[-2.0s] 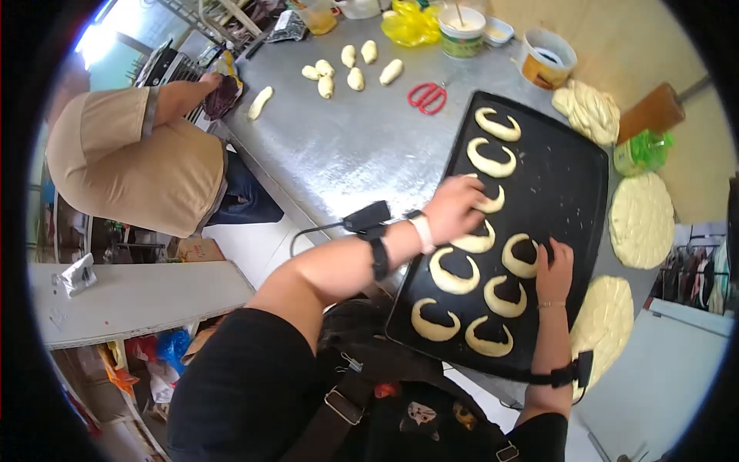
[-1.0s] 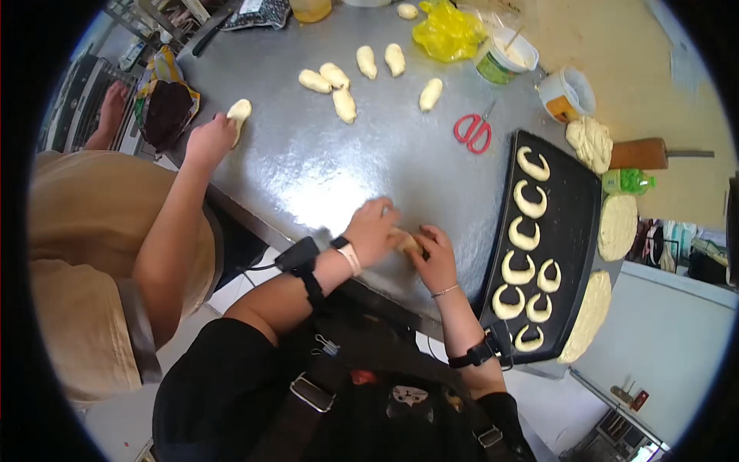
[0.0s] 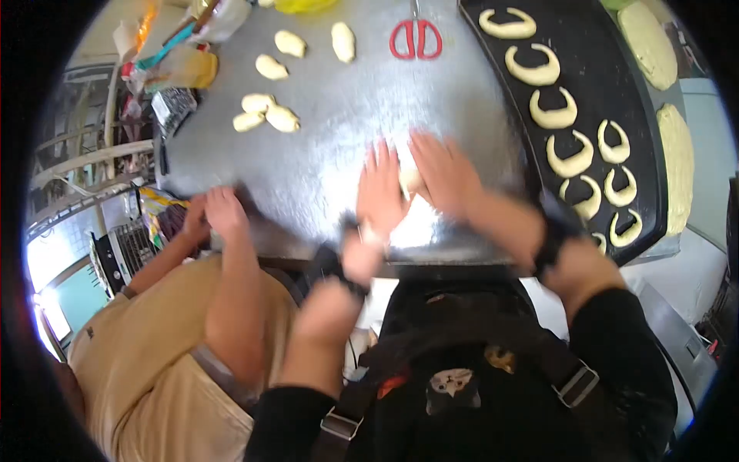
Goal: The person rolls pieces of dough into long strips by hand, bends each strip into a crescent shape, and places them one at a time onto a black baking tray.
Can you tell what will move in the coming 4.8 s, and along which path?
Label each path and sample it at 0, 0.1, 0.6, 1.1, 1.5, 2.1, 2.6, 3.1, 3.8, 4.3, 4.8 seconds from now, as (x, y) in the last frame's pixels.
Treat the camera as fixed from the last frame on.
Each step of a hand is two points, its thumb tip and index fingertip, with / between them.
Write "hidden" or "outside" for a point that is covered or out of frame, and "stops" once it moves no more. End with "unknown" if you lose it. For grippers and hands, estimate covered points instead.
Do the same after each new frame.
piece of pale dough: (410, 181) (419, 204) (422, 196) (400, 204) (367, 151) (402, 177) (627, 254) (635, 124) (611, 108) (609, 106) (616, 104)
left hand: (412, 180)/(389, 146) (421, 217)/(392, 182) (386, 214)/(352, 186) (374, 218)/(342, 191) (323, 163)/(288, 147) (393, 172)/(393, 150) (614, 258)/(595, 230) (607, 105)/(587, 87) (594, 102)/(577, 78) (587, 77)/(580, 68) (610, 105)/(609, 89)
right hand: (415, 185)/(416, 141) (431, 225)/(438, 178) (450, 214)/(459, 165) (457, 212)/(473, 158) (440, 121)/(448, 75) (442, 229)/(438, 219) (611, 190)/(598, 183) (635, 110)/(631, 103) (605, 86)/(607, 80) (610, 82)/(609, 77) (617, 90)/(610, 74)

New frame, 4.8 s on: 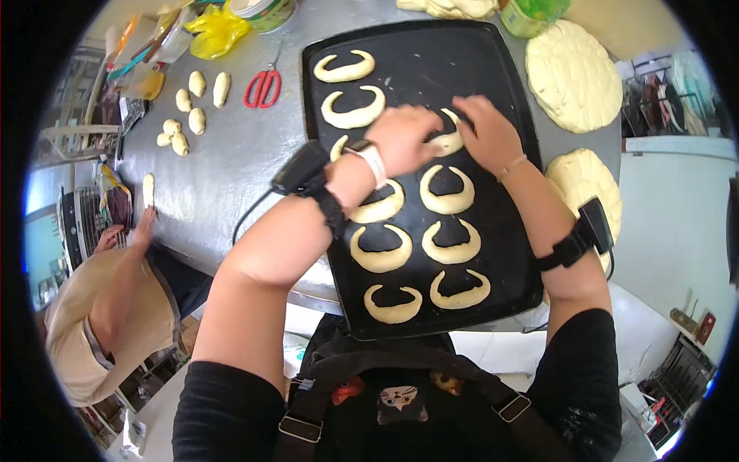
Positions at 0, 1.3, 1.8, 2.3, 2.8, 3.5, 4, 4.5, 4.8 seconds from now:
piece of pale dough: (221, 89) (244, 217) (249, 220) (254, 223) (252, 233) (244, 223) (229, 204) (237, 243) (314, 207)
left hand: (433, 145)/(434, 126) (220, 227)/(217, 207) (231, 209)/(218, 185) (236, 224)/(222, 195) (228, 234)/(213, 207) (197, 183)/(181, 166) (218, 242)/(197, 208) (215, 260)/(207, 223) (269, 199)/(302, 225)
right hand: (459, 127)/(453, 108) (235, 226)/(227, 206) (233, 208)/(239, 179) (246, 224)/(256, 189) (251, 246)/(266, 210) (252, 199)/(270, 162) (246, 247)/(254, 214) (240, 222)/(235, 221) (325, 187)/(341, 174)

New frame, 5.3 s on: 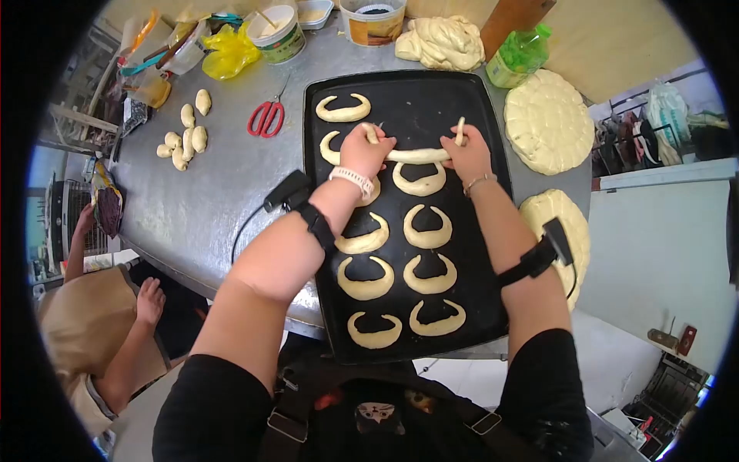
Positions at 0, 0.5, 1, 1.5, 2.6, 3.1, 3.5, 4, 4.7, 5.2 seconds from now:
piece of pale dough: (200, 139) (200, 139) (200, 139) hidden (249, 221) (210, 252) (221, 190) (218, 198) (215, 249) (223, 247)
left hand: (392, 143)/(383, 138) (396, 136)/(383, 117) (311, 110)/(305, 105) (201, 130)/(193, 128) (177, 184)/(171, 152) (187, 259)/(183, 233) (203, 162)/(192, 142) (200, 189)/(183, 168) (172, 235)/(162, 211) (199, 238)/(191, 209)
right hand: (443, 139)/(451, 132) (424, 131)/(425, 118) (442, 121)/(437, 114) (365, 255)/(361, 248) (219, 223)/(234, 216) (208, 267)/(212, 249) (204, 172)/(213, 146) (199, 187)/(213, 155) (232, 275)/(244, 236) (230, 254)/(238, 220)

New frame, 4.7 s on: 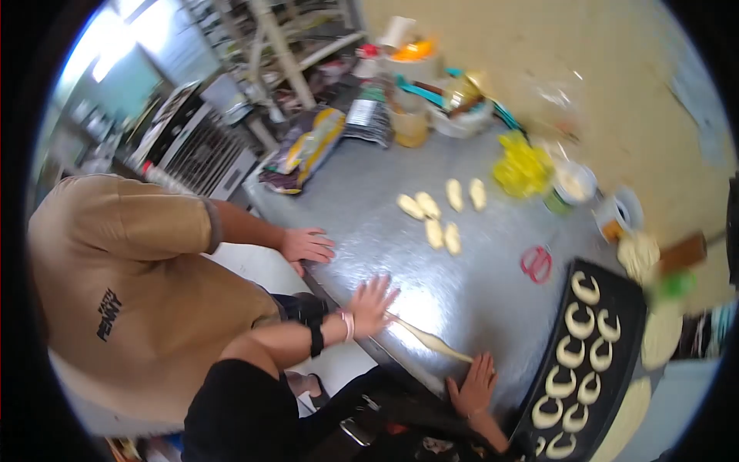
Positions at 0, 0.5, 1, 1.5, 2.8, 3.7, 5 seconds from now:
piece of pale dough: (430, 341) (439, 342) (446, 333) (491, 379) (615, 305) (610, 302) (617, 300)
left hand: (390, 302)/(390, 270) (432, 329)/(436, 296) (408, 346)/(414, 309) (475, 384)/(497, 364) (617, 299)/(613, 284) (603, 287)/(594, 280) (608, 301)/(618, 291)
right hand: (451, 377)/(483, 351) (452, 356)/(480, 334) (452, 376)/(482, 354) (500, 358)/(495, 354) (620, 297)/(624, 288) (620, 294)/(627, 286) (620, 313)/(623, 294)

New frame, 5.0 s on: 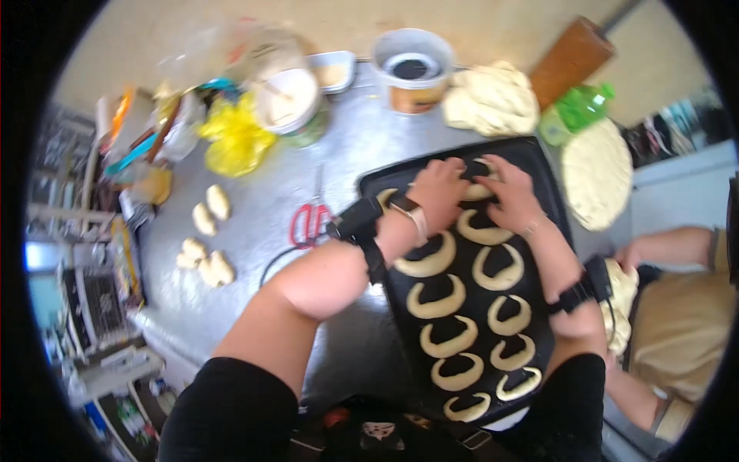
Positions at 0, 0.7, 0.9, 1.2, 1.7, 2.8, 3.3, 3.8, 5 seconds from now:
red-handled scissors: (312, 222) (270, 199) stops
piece of pale dough: (222, 267) (222, 267) (222, 267) (222, 267) (214, 265) hidden (288, 291) (279, 297) (273, 330)
left hand: (454, 206)/(464, 182) (299, 221)/(294, 186) (342, 223)/(346, 191) (334, 330)/(346, 300) (235, 286)/(229, 261) (290, 289)/(265, 260) (278, 270)/(253, 240) (266, 281)/(237, 253) (260, 338)/(242, 309)
right hand: (494, 206)/(481, 177) (390, 387)/(397, 360) (360, 388)/(365, 360) (405, 320)/(358, 280) (274, 371)/(253, 323) (292, 288)/(307, 263) (288, 277)/(303, 246) (293, 282)/(305, 248) (320, 327)/(328, 294)

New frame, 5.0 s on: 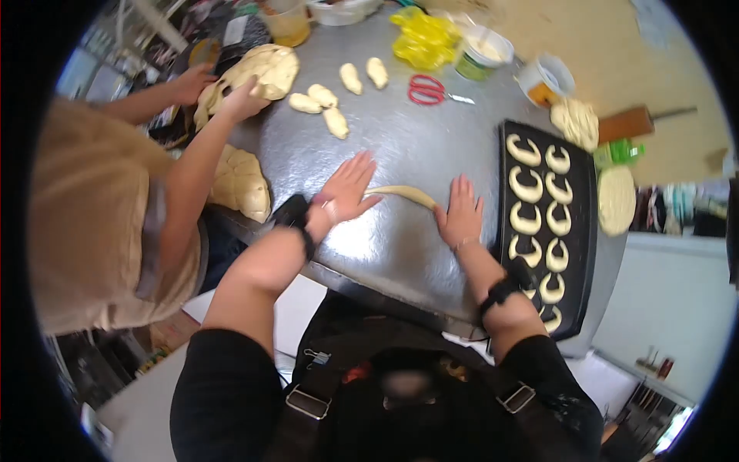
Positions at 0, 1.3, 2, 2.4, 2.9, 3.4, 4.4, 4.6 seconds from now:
black baking tray: (546, 225) (546, 225) (546, 225) (546, 225) (546, 225) (546, 225) (532, 243) (544, 273)
piece of pale dough: (404, 192) (578, 326) (572, 326) (575, 322) (581, 323) (575, 321) stops
piece of pale dough: (336, 122) (336, 122) hidden hidden hidden (329, 114) (412, 210) (412, 210)
left hand: (375, 199)/(372, 163) (577, 313)/(575, 302) (567, 320)/(567, 304) (574, 307)/(577, 299) (577, 309)/(579, 304) (354, 121)/(337, 119) (500, 239)/(489, 233) (502, 272)/(491, 270)
right hand: (438, 209)/(461, 182) (578, 321)/(582, 313) (574, 317)/(577, 309) (580, 310)/(581, 306) (584, 312)/(586, 301) (535, 329)/(541, 315) (583, 306)/(580, 306) (580, 343)/(578, 343)

